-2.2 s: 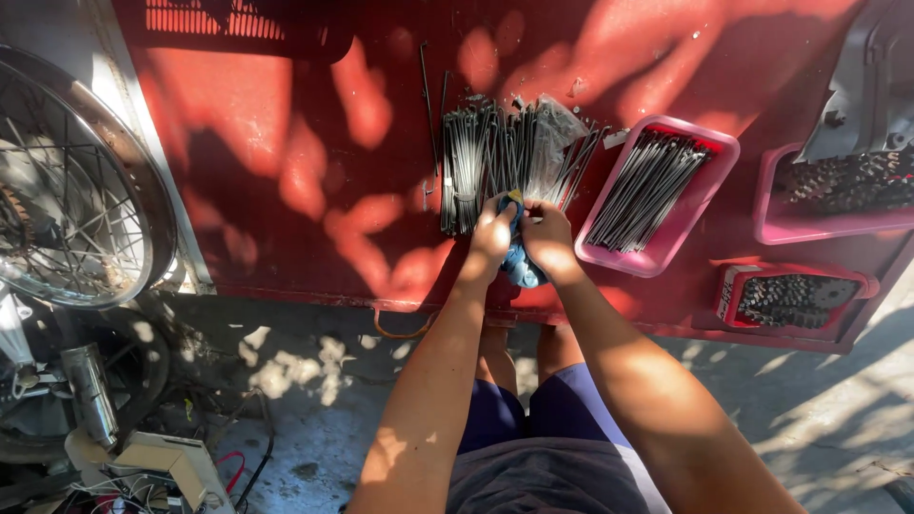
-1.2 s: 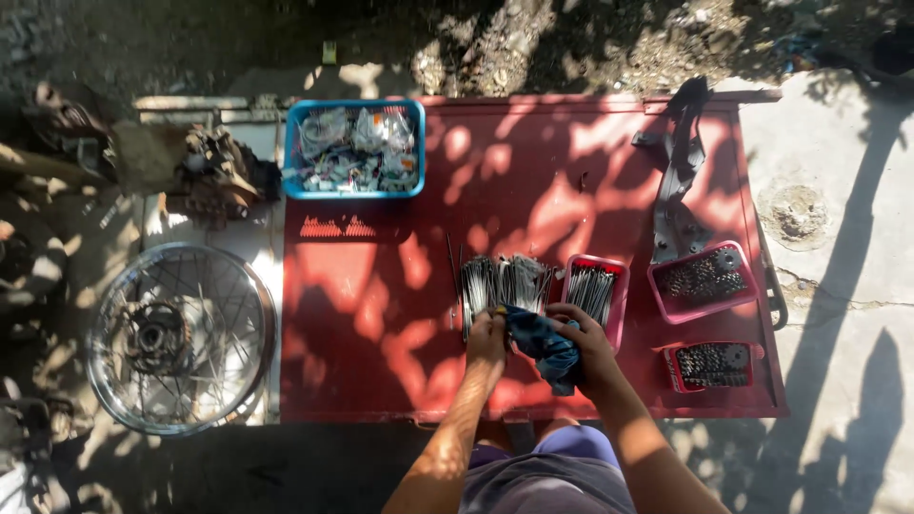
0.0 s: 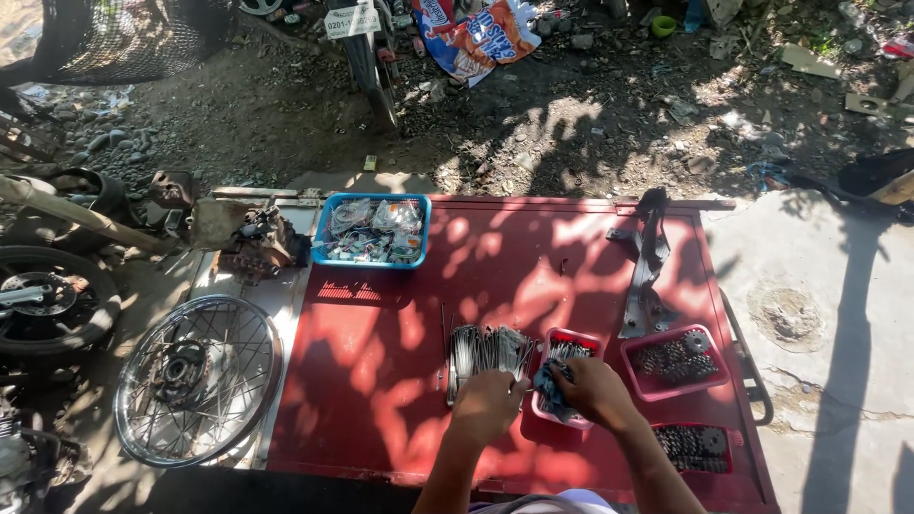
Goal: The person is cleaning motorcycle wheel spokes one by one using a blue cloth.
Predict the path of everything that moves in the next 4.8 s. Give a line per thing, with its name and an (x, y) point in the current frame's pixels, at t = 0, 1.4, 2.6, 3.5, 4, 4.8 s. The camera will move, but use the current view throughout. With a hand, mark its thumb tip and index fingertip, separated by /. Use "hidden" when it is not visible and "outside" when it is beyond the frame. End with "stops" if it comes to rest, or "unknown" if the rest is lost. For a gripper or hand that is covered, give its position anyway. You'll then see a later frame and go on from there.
blue cloth: (556, 385) (554, 342) (576, 304) (523, 330) (514, 328) (515, 324)
metal wheel spoke: (540, 380) (516, 350) (525, 336) (537, 294) stops
left hand: (522, 381)/(510, 395) (471, 364)/(470, 378) (493, 339)/(491, 368) (496, 327)/(490, 364) (503, 345)/(508, 362) (505, 340)/(501, 358)
right hand: (555, 370)/(568, 387) (583, 321)/(565, 316) (605, 296)/(591, 286) (526, 328)/(550, 305) (540, 315)/(525, 312) (536, 315)/(521, 301)

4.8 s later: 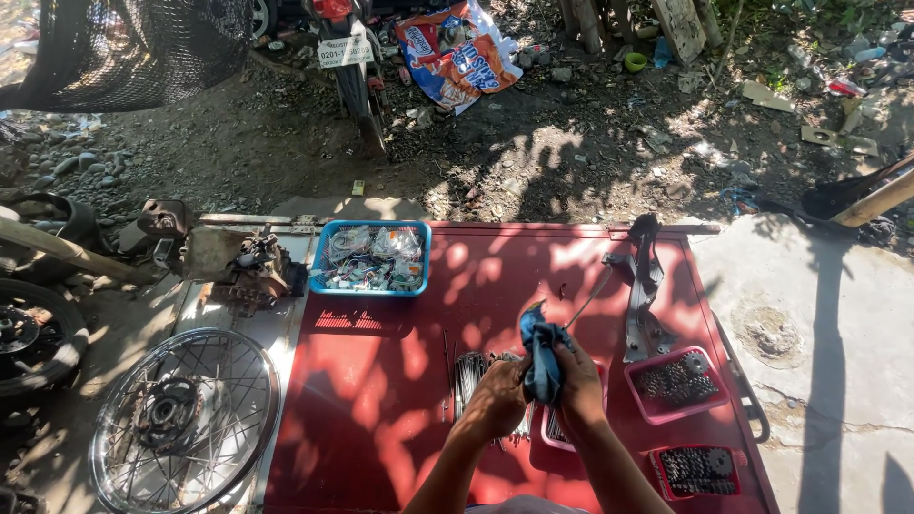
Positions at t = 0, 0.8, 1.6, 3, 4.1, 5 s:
blue cloth: (541, 356) (559, 360) (575, 349) (542, 377) (532, 381) (516, 381)
metal wheel spoke: (570, 323) (578, 337) (561, 347) (566, 355) (524, 356) hidden
left hand: (540, 372)/(535, 391) (532, 382)/(522, 409) (508, 369)/(506, 403) (509, 372)/(511, 393) (467, 342)/(472, 358) (485, 377)/(500, 374)
right hand: (562, 346)/(545, 332) (574, 351)/(564, 335) (588, 344)/(577, 333) (561, 362)/(551, 352) (552, 365)/(539, 352) (530, 372)/(523, 362)

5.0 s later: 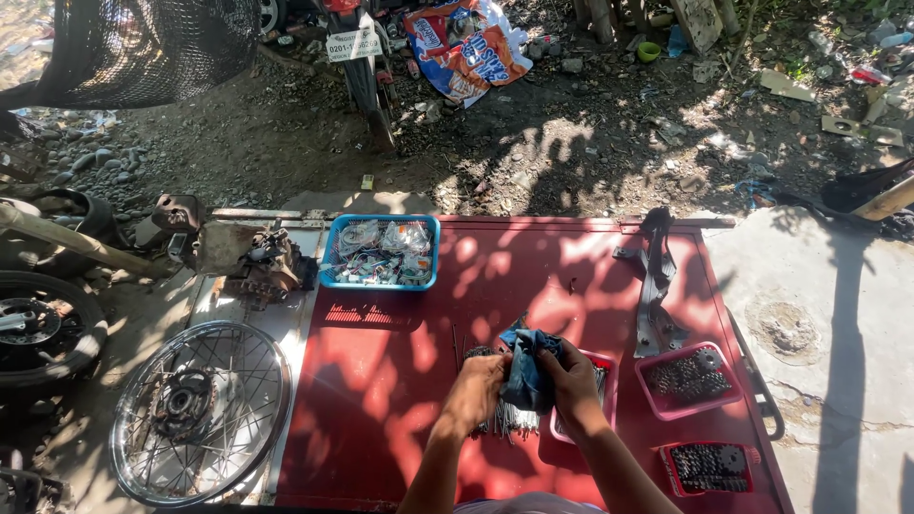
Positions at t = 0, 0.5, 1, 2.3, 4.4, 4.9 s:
blue cloth: (528, 366) (544, 368) (559, 357) (608, 336) (588, 356) (594, 360)
metal wheel spoke: hidden hidden (555, 363) (574, 349) (570, 353) (567, 356)
left hand: (497, 361)/(512, 358) (515, 369)/(508, 394) (526, 375)/(513, 394) (530, 364)/(527, 392) (521, 368)/(535, 373) (523, 368)/(523, 387)
right hand: (542, 356)/(535, 347) (554, 355)/(547, 351) (581, 346)/(569, 340) (575, 351)/(553, 352) (611, 335)/(588, 338) (614, 339)/(595, 342)

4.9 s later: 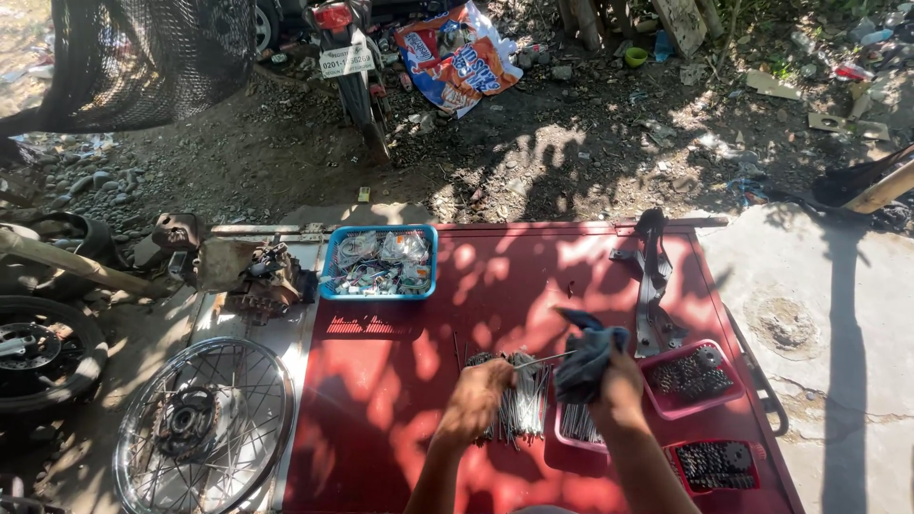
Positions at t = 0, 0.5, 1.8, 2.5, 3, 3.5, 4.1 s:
blue cloth: (587, 358) (520, 394) (588, 449) (582, 474) (539, 476) (529, 493) (527, 482)
metal wheel spoke: (560, 356) (476, 337) (584, 384) (558, 410) hidden hidden hidden
left hand: (516, 369)/(517, 388) (458, 332)/(457, 326) (578, 405)/(577, 405) (559, 427)/(557, 429) (512, 439)/(509, 442) (523, 453)/(522, 452) (515, 433)/(517, 428)
right hand: (606, 337)/(588, 340) (531, 372)/(520, 370) (577, 416)/(574, 416) (568, 440)/(574, 441) (534, 449)/(528, 439) (521, 461)/(531, 457) (525, 465)/(520, 448)

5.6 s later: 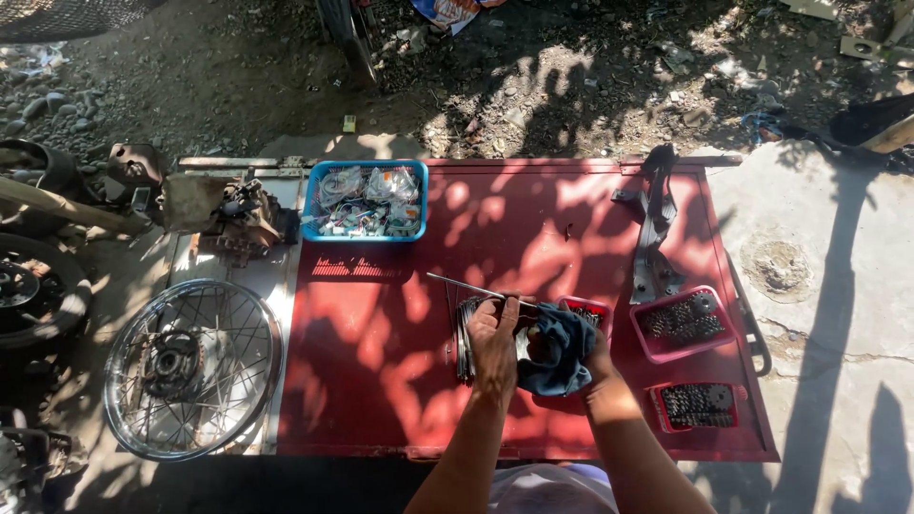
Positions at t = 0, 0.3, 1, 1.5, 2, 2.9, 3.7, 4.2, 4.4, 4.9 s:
blue cloth: (556, 351) (565, 371) (545, 346) (489, 363) (514, 328) (508, 339) (520, 327) (499, 356) (506, 354) (533, 310)
metal wheel spoke: (488, 293) (525, 287) (480, 283) (514, 291) hidden hidden hidden (499, 299) (517, 293) (563, 278)
left hand: (517, 293)/(523, 293) (549, 300)/(552, 300) (518, 300)/(530, 295) (523, 314)/(518, 305) (493, 302)/(502, 299) (530, 330)/(531, 304) (520, 316)/(533, 315) (515, 301)/(515, 293) (509, 300)/(514, 300) (513, 306)/(522, 324)
right hand: (553, 322)/(536, 323) (543, 352)/(537, 342) (537, 319)/(526, 319) (509, 305)/(496, 314) (550, 284)/(527, 303) (512, 301)/(499, 312) (521, 299)/(507, 308) (513, 288)/(499, 322) (539, 278)/(520, 300) (556, 275)/(541, 278)

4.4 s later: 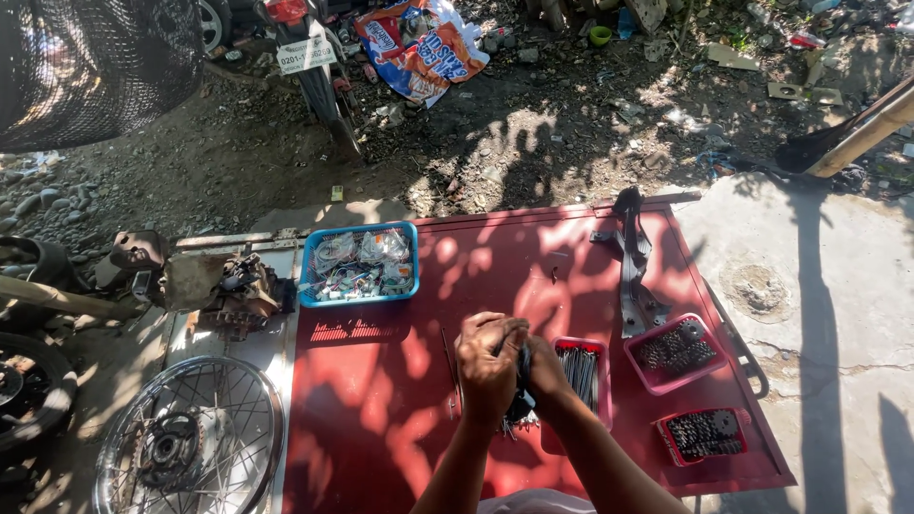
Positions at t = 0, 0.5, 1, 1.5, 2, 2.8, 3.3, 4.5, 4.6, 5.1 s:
blue cloth: (521, 383) (540, 338) (553, 336) (570, 319) (563, 326) (578, 321) (588, 323) (564, 437) (572, 451) (571, 422)
metal wheel spoke: (525, 320) (564, 303) (569, 307) (561, 309) (550, 315) (552, 321) (537, 319) (547, 370) (551, 385) (552, 381)
left hand: (519, 327)/(524, 327) (523, 334)/(532, 351) (532, 335)/(540, 342) (521, 332)/(525, 354) (499, 321)/(509, 349) (504, 333)/(510, 364) (481, 326)/(488, 358) (547, 389)/(522, 366) (557, 407)/(543, 394) (553, 400)/(547, 403)
right hand: (542, 306)/(527, 328) (557, 301)/(543, 307) (552, 305)/(537, 316) (583, 298)/(555, 284) (557, 319)/(537, 305) (542, 318)/(533, 303) (559, 316)/(555, 301) (545, 401)/(544, 409) (557, 411)/(555, 418) (560, 391)/(560, 393)

